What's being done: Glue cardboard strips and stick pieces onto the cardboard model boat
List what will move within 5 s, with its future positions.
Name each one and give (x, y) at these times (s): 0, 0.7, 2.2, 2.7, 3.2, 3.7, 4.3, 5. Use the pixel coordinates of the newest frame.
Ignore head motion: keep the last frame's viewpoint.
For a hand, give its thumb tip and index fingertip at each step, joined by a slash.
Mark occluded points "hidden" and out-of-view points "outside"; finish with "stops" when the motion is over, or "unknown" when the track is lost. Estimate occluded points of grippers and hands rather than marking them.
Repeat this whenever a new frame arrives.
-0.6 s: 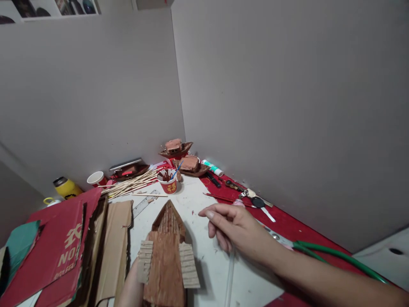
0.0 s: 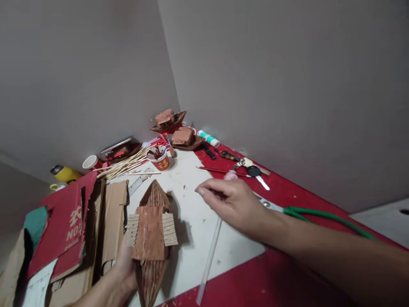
brown cardboard model boat with pale side flaps: (151, 234) (135, 241) (144, 246) (144, 246) (143, 255) (151, 255) (148, 237) (150, 234)
left hand: (146, 224)/(157, 228) (129, 240)/(140, 228) (128, 238)/(141, 223) (128, 238)/(141, 225) (127, 245)/(143, 238) (126, 241)/(145, 235) (136, 225)/(152, 221) (135, 219)/(150, 224)
right hand: (202, 191)/(202, 203) (188, 203)/(198, 208) (185, 201)/(182, 191) (186, 206)/(183, 198) (189, 216)/(203, 226) (195, 218)/(195, 214) (192, 212)/(200, 223) (164, 149)/(165, 149)

